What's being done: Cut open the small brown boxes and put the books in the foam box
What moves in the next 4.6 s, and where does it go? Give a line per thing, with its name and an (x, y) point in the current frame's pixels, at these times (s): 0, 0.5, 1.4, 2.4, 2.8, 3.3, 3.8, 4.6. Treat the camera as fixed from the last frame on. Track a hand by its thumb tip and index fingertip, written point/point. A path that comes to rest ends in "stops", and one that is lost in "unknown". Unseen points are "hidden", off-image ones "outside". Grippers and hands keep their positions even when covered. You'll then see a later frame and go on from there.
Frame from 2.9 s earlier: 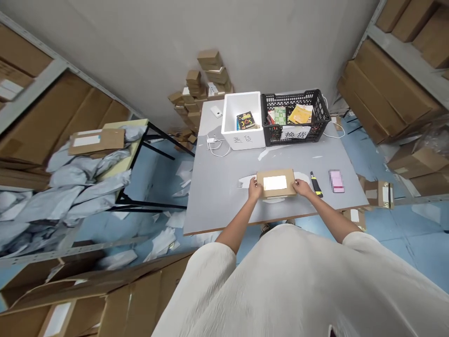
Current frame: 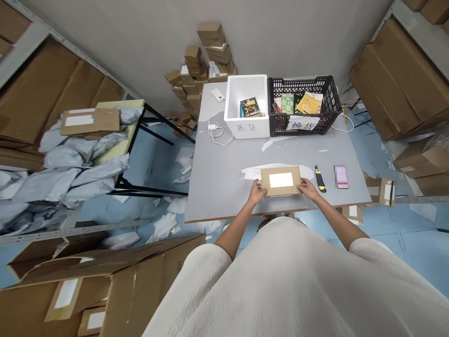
small brown cardboard box with white labels: (281, 181) (284, 180) (284, 174) (259, 170) (266, 169) (286, 166) (267, 163) (272, 168)
left hand: (266, 187)/(258, 178) (269, 172)/(260, 167) (269, 179)/(268, 171) (252, 181)/(251, 171) (257, 178)/(256, 167) (276, 173)/(277, 163) (280, 173)/(276, 162) (259, 177)/(254, 167)
right hand: (297, 184)/(298, 178) (297, 172)/(301, 167) (300, 175)/(300, 171) (269, 176)/(272, 170) (276, 176)/(279, 168) (299, 173)/(302, 167) (284, 168)/(279, 166) (285, 176)/(285, 169)

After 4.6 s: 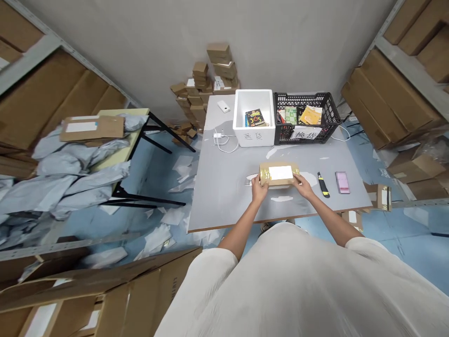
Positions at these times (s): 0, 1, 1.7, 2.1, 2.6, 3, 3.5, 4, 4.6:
black and yellow utility knife: (323, 184) (322, 182) (321, 180) (307, 164) (283, 174) (281, 173) (280, 173) (281, 174) (299, 173)
left hand: (266, 183)/(262, 174) (277, 192)/(280, 181) (278, 193)/(280, 180) (279, 193)/(283, 182) (273, 189)/(276, 179) stops
right hand: (292, 181)/(292, 175) (319, 190)/(320, 186) (318, 186)/(320, 183) (307, 168)/(305, 169) (284, 176)/(282, 174) (284, 175)/(282, 173) (283, 175)/(281, 173) (284, 176)/(283, 176) (302, 173)/(301, 174)

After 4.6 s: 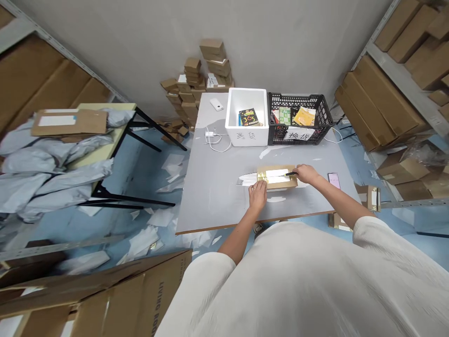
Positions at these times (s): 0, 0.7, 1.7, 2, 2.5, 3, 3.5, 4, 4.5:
black and yellow utility knife: (291, 174) (309, 174) (310, 181) (306, 177) (302, 178) (306, 182) (305, 184) (309, 180) (306, 185)
left hand: (264, 189)/(268, 182) (264, 190)/(268, 182) (288, 186)/(287, 176) (287, 188)/(286, 177) (286, 190)/(287, 178) (287, 190)/(287, 178) (287, 189)/(288, 179) (282, 177)/(285, 169) (283, 177)/(286, 167)
right hand: (295, 174)/(294, 175) (313, 175)/(310, 174) (313, 184)/(311, 186) (308, 179)/(306, 180) (305, 180)/(304, 181) (307, 183)/(307, 187) (306, 184)/(305, 187) (310, 182)/(310, 183) (307, 189)/(303, 182)

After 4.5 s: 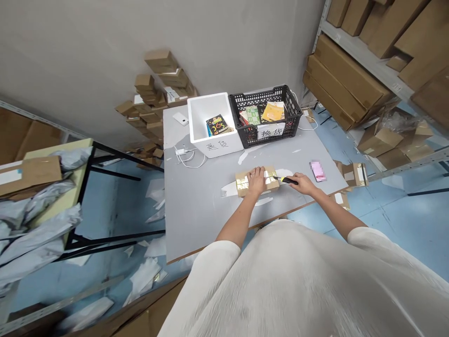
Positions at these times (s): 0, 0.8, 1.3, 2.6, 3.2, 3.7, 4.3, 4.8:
small brown cardboard box with white labels: (257, 181) (257, 182) (258, 182) (262, 173) (254, 182) stops
black and yellow utility knife: (288, 181) (294, 172) (273, 167) (285, 169) (281, 178) (283, 175) (282, 178) (285, 184)
left hand: (264, 178)/(265, 167) (265, 179)/(263, 169) (257, 192)/(255, 183) (275, 184)/(269, 169) (266, 191)/(268, 179) stops
right hand: (290, 184)/(286, 177) (295, 175)/(294, 167) (273, 171)/(271, 167) (283, 169)/(285, 171) (277, 177)/(279, 179) (286, 176)/(286, 177) (283, 180)/(287, 182) (286, 185)/(289, 187)

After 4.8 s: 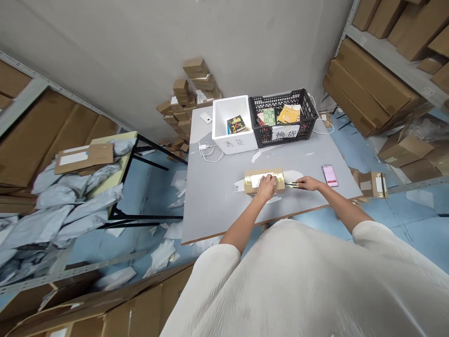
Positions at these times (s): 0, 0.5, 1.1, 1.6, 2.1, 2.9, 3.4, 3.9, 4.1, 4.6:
small brown cardboard box with white labels: (265, 181) (264, 180) (264, 179) (264, 180) (264, 180) (276, 178) (274, 172) (279, 182) (277, 173) (277, 174)
black and yellow utility knife: (294, 185) (296, 178) (292, 181) (298, 173) (286, 174) (298, 170) (295, 173) (299, 166) (296, 165) (279, 172)
left hand: (274, 191)/(277, 179) (269, 177)/(272, 168) (271, 178)/(272, 166) (272, 179)/(271, 168) (260, 194)/(251, 179) (264, 181)/(258, 173) (265, 190)/(260, 180) (262, 183)/(259, 179) (265, 187)/(265, 177) (265, 190)/(268, 179)
right hand: (295, 186)/(298, 188) (296, 180)/(295, 181) (293, 184)/(290, 179) (299, 176)/(300, 171) (285, 178)/(286, 176) (296, 173)/(298, 174) (295, 175)/(297, 177) (298, 168)/(299, 170) (295, 167)/(296, 166) (280, 172)/(279, 174)

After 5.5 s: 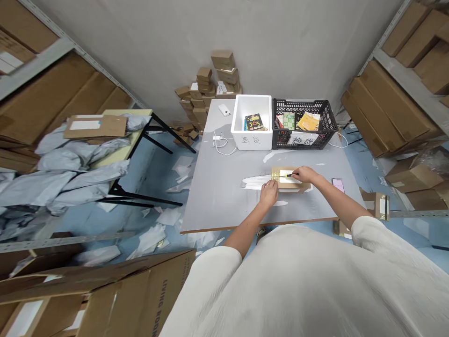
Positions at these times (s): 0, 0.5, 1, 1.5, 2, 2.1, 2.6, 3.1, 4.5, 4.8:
black and yellow utility knife: (292, 176) (313, 176) (325, 178) (316, 182) (313, 181) (313, 179) (312, 178) (321, 186) (323, 175) (313, 172)
left hand: (275, 192)/(279, 181) (276, 187)/(278, 180) (279, 188)/(282, 181) (298, 186)/(299, 176) (296, 188)/(298, 178) (296, 189)/(298, 178) (296, 189)/(298, 179) (298, 187)/(300, 174) (293, 177)/(295, 168) (294, 182)/(292, 171)
right hand: (290, 176)/(291, 179) (310, 177)/(313, 179) (327, 177)/(329, 183) (317, 186)/(317, 186) (318, 183)/(314, 183) (318, 181)/(313, 180) (316, 179)/(314, 180) (321, 187)/(322, 189) (324, 181)/(324, 174) (314, 176)/(313, 171)

